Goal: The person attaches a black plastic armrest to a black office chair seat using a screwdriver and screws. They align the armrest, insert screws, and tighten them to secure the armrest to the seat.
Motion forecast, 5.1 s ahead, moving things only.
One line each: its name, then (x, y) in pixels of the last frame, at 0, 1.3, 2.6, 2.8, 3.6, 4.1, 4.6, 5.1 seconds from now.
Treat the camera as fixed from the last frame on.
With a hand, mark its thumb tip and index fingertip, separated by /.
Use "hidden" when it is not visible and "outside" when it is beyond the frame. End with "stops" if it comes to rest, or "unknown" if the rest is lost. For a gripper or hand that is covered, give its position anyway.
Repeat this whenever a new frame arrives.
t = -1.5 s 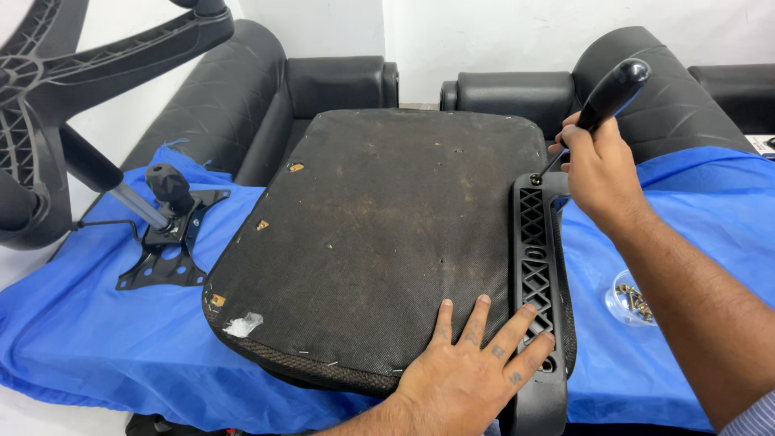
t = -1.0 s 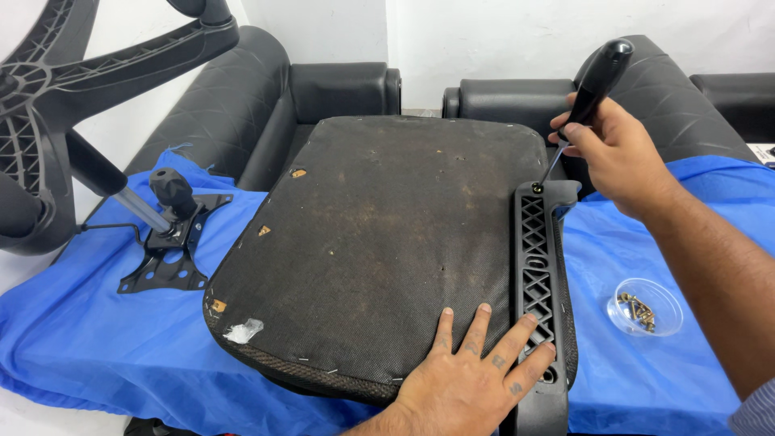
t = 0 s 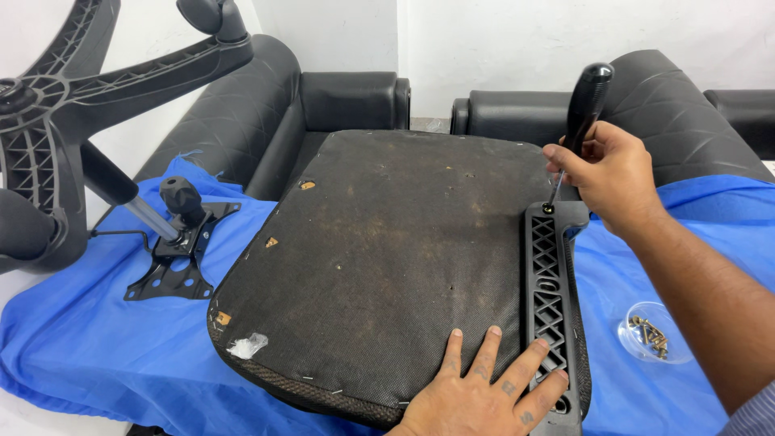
black-handled screwdriver: (576, 134) (575, 125) (499, 253) (501, 250) stops
left hand: outside/(560, 374) outside/(552, 373) (519, 430)/(549, 367) (513, 423)/(548, 365) (499, 419)/(549, 368) (498, 418)/(558, 368) (515, 419)/(565, 365) (510, 412)/(566, 363)
right hand: (548, 150)/(558, 151) (545, 136)/(553, 145) (485, 260)/(502, 224) (489, 260)/(505, 220) (619, 314)/(624, 319) (638, 337)/(646, 329) (636, 341)/(644, 330) (679, 333)/(682, 333)

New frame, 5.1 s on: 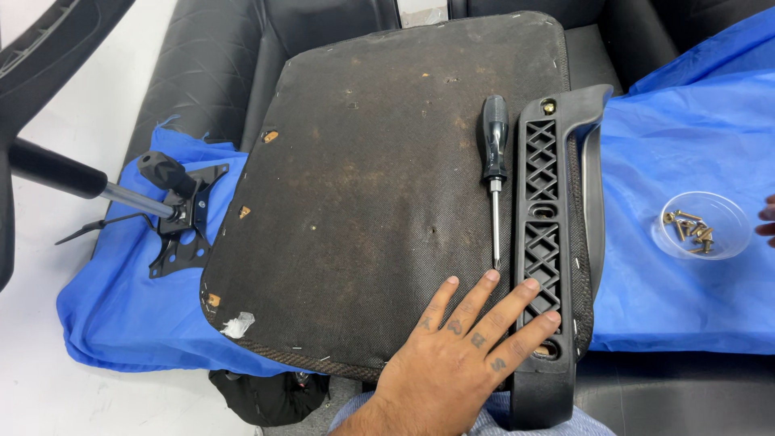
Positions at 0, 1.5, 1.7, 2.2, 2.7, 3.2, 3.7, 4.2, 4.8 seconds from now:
brass screw with washer: hidden hidden hidden hidden hidden hidden hidden (698, 218) (602, 176)
left hand: (494, 369)/(553, 315) (503, 376)/(555, 313) (504, 379)/(553, 312) (498, 372)/(554, 312) (491, 361)/(557, 309) (487, 359)/(556, 307) (490, 361)/(558, 307) (498, 367)/(554, 312) (477, 360)/(537, 309)
right hand: (738, 218)/(743, 216) (731, 212)/(725, 204) (725, 216)/(720, 209) (722, 219)/(719, 213) (715, 219)/(713, 214) (711, 221)/(713, 217) (670, 229)/(691, 226) (706, 199)/(716, 209) (605, 172)/(608, 158)

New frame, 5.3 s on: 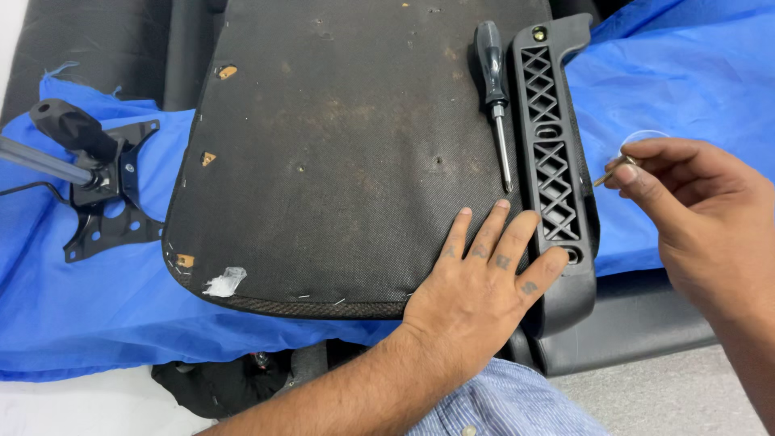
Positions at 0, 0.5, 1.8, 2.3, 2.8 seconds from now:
brass screw with washer: (612, 172) (616, 209) (585, 245) (581, 253) (574, 253)
left hand: (509, 287)/(557, 248) (521, 281)/(533, 235) (513, 293)/(558, 236) (504, 299)/(554, 241) (499, 303)/(551, 243)
right hand: (622, 172)/(627, 156) (634, 208)/(634, 192) (599, 251)/(597, 230) (601, 266)/(601, 245) (589, 261)/(603, 247)

